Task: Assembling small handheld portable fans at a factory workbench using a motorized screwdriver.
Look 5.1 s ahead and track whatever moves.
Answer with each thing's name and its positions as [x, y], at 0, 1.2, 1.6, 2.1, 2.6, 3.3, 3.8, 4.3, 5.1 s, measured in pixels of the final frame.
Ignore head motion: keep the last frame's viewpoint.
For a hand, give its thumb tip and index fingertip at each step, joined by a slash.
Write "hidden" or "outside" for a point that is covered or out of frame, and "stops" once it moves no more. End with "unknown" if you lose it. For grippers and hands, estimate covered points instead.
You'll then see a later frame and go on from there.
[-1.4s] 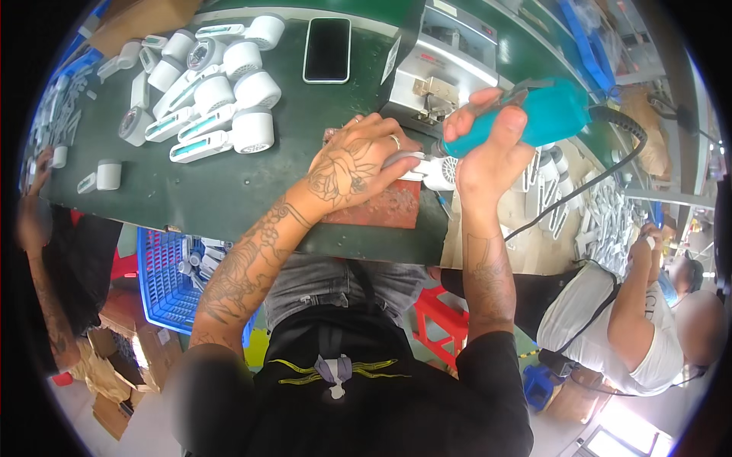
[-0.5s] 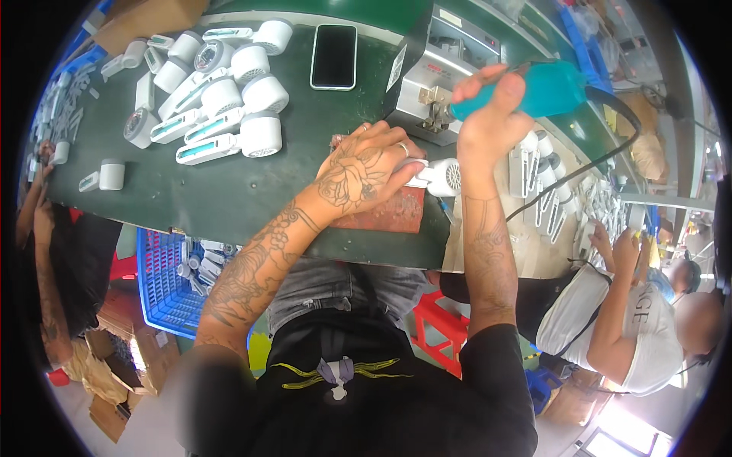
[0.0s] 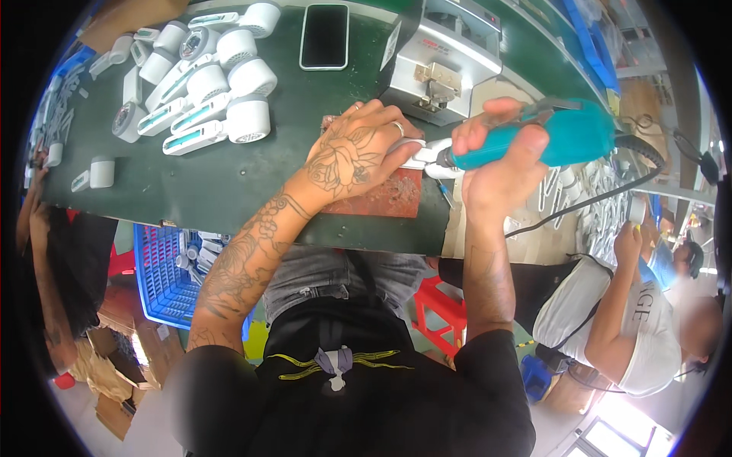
teal electric screwdriver: [535, 135] [553, 235] [532, 233] [520, 192] [489, 140] stops
white handheld fan: [421, 155] [343, 207] [100, 188] [70, 192] stops
white handheld fan with teal battery: [128, 109] [128, 109] [128, 109] [97, 136] [288, 199] [371, 195] [367, 186] stops
left hand: [413, 150]/[412, 140] [332, 205]/[346, 192] [108, 193]/[101, 173] [66, 163]/[75, 151] [219, 127]/[282, 133] [373, 223]/[371, 198] [369, 225]/[365, 189] [370, 228]/[365, 186] [370, 218]/[369, 191]
right hand: [541, 121]/[489, 106] [597, 263]/[556, 206] [564, 247]/[523, 199] [509, 193]/[519, 173] [325, 254]/[325, 207] [368, 276]/[374, 247] [379, 262]/[379, 256] [378, 260]/[383, 252] [374, 249]/[382, 241]

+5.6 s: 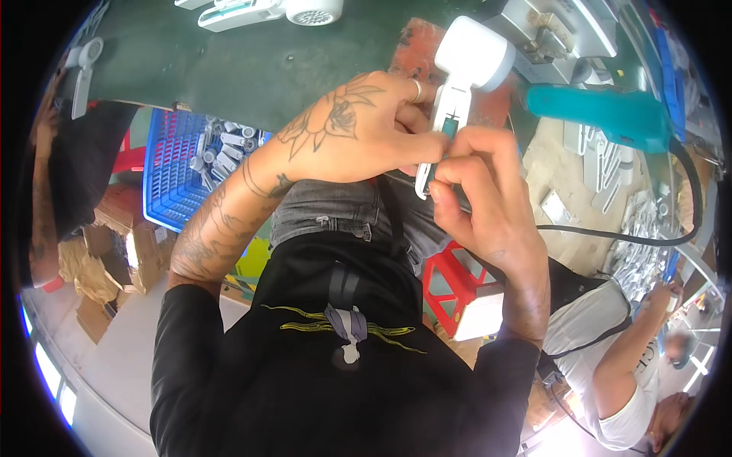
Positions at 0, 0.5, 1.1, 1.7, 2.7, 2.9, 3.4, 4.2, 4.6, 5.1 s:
teal electric screwdriver: [599, 113] [599, 113] [599, 113] [599, 113] [599, 113] [599, 113] [606, 114] [596, 158] [596, 210] [594, 213]
white handheld fan with teal battery: [454, 101] [452, 95] [469, 146] [452, 142] [451, 102] [439, 95] [138, 60] [137, 17] hidden hidden
white handheld fan with teal battery: [278, 9] [278, 9] [278, 9] [278, 9] [278, 9] [278, 9] [278, 9] [278, 9] [278, 9] [207, 31]
white handheld fan with teal battery: outside outside outside outside outside outside outside outside outside [169, 0]
left hand: [438, 143]/[423, 129] [430, 128]/[439, 101] [456, 162]/[438, 149] [440, 133]/[446, 123] [406, 137]/[413, 87] [398, 131]/[398, 85] [104, 99]/[108, 79] [132, 42]/[123, 38] unknown
right hand: [436, 185]/[449, 180] [468, 174]/[484, 156] [453, 190]/[453, 177] [433, 164]/[447, 163] [458, 129]/[452, 90] [450, 123]/[450, 81] [588, 124]/[629, 132] [585, 141]/[602, 122] [585, 192]/[597, 156] [581, 202]/[592, 163]

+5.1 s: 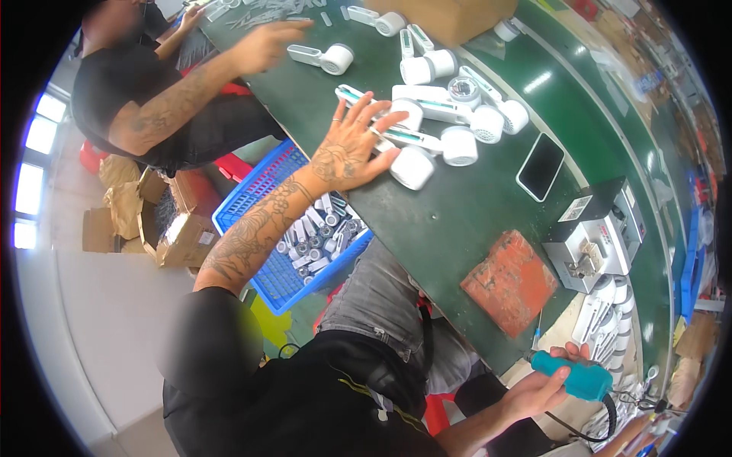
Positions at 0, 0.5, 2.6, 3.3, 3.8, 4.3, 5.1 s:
teal electric screwdriver: [573, 375] [569, 377] [646, 288] [629, 306] [623, 301] [640, 282] [615, 327]
white handheld fan with teal battery: [391, 154] [323, 83] [330, 74] stops
white handheld fan with teal battery: [436, 143] [395, 100] stops
white handheld fan with teal battery: [383, 106] [320, 56] [311, 54] stops
left hand: [396, 151]/[405, 114] [322, 80]/[328, 61] [530, 313]/[543, 291] [533, 309]/[553, 283] [531, 306]/[551, 283] [536, 296]/[555, 283] [537, 302]/[551, 286]
right hand: [567, 369]/[584, 346] [557, 372]/[578, 351] [650, 270]/[633, 253] [632, 292]/[610, 273] [620, 287]/[593, 281] [642, 261]/[623, 249] [616, 318]/[594, 299]

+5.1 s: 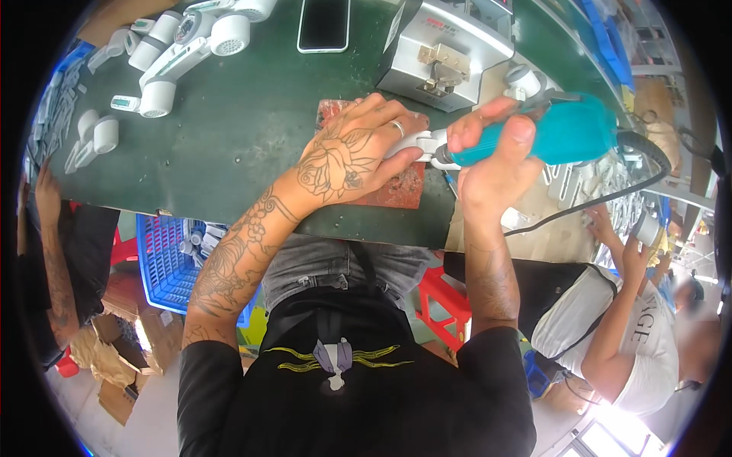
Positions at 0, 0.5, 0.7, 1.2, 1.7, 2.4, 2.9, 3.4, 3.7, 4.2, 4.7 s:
teal electric screwdriver: [535, 133] [545, 183] [509, 361] [525, 291] [567, 301] [548, 324] [551, 221] [458, 95] [458, 95] [458, 95] [484, 77]
white handheld fan: [423, 145] [438, 166] [326, 167] [99, 147] [85, 163] stops
white handheld fan with purple battery: hidden hidden hidden hidden [545, 137] [526, 104] [432, 151] [234, 190] [208, 213] [181, 237] [312, 177]
thin blue-handled tool: [451, 185] [451, 185] [451, 185] [451, 185] [451, 185] [451, 185] [451, 185] [467, 200] [265, 148] [148, 177] hidden
left hand: [414, 154]/[421, 125] [410, 192]/[427, 166] [299, 170]/[319, 143] [91, 159]/[82, 143] [542, 139]/[533, 103] [520, 107]/[507, 90] [420, 167]/[417, 148] [236, 215]/[226, 197] [211, 236]/[202, 224] [192, 259]/[169, 251] [301, 200]/[287, 176]
right hand: [528, 119]/[482, 108] [546, 179]/[506, 130] [585, 325]/[551, 245] [551, 265]/[512, 208] [526, 304]/[500, 236] [541, 291]/[520, 238] [524, 201]/[526, 171] [464, 194]/[472, 190] [326, 178]/[333, 163] [266, 162]/[266, 127] [472, 91]/[497, 75]

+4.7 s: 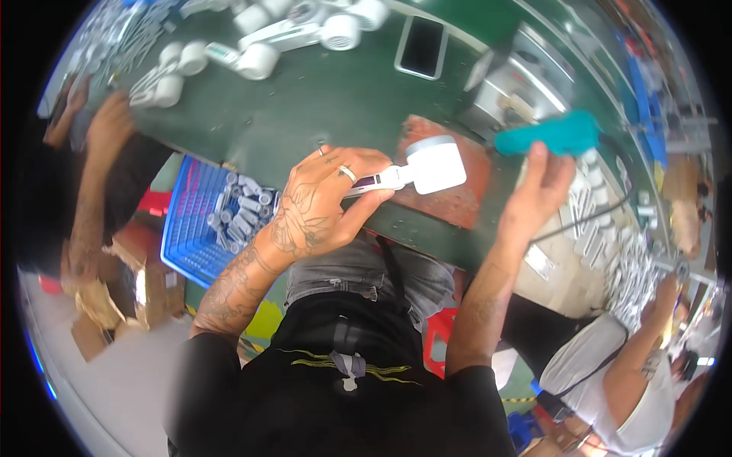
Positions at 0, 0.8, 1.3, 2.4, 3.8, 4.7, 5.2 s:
teal electric screwdriver: [547, 136] [584, 255] [622, 195] [586, 121] [594, 128] [582, 193] [579, 290]
white handheld fan with purple battery: [403, 175] [524, 187] [513, 178] [497, 173] [502, 181] [505, 179] [459, 212]
left hand: [384, 192]/[382, 167] [478, 180]/[488, 172] [477, 180]/[488, 172] [476, 197]/[488, 169] [477, 183]/[489, 170] [479, 180]/[486, 168] [444, 207]/[465, 195]
right hand: [537, 145]/[557, 136] [582, 254]/[562, 226] [640, 190]/[597, 157] [591, 104]/[548, 95] [595, 111]/[559, 100] [579, 191]/[538, 170] [607, 331]/[588, 262]

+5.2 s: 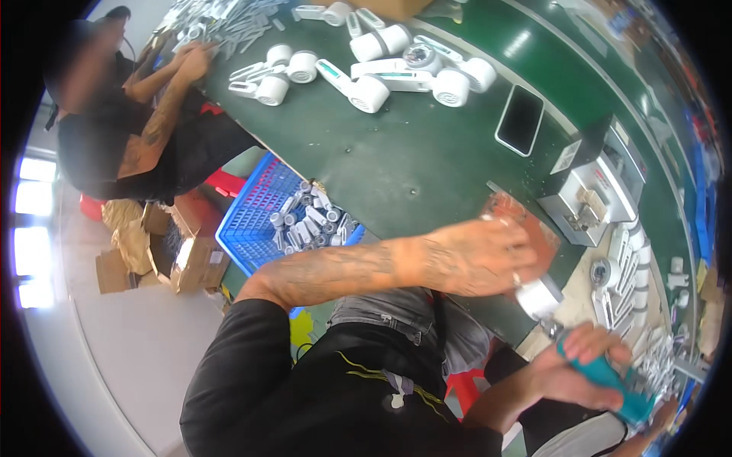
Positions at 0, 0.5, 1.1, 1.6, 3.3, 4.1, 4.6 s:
teal electric screwdriver: [600, 375] [583, 362] [574, 366] [580, 403] [651, 222] [646, 224] [635, 249]
white handheld fan with purple battery: [520, 288] [271, 116] [262, 51] [324, 72] stops
white handheld fan: [603, 288] [603, 288] [603, 288] [609, 290] [548, 257] stops
left hand: [504, 276]/[526, 269] [261, 125]/[268, 107] [278, 62]/[262, 53] [596, 333]/[611, 302] [538, 266]/[554, 240] stops
right hand: [614, 416]/[615, 350] [592, 391]/[577, 332] [575, 383]/[561, 330] [569, 416]/[573, 363] [655, 209]/[626, 189] [646, 203]/[622, 194] [636, 238]/[605, 218]

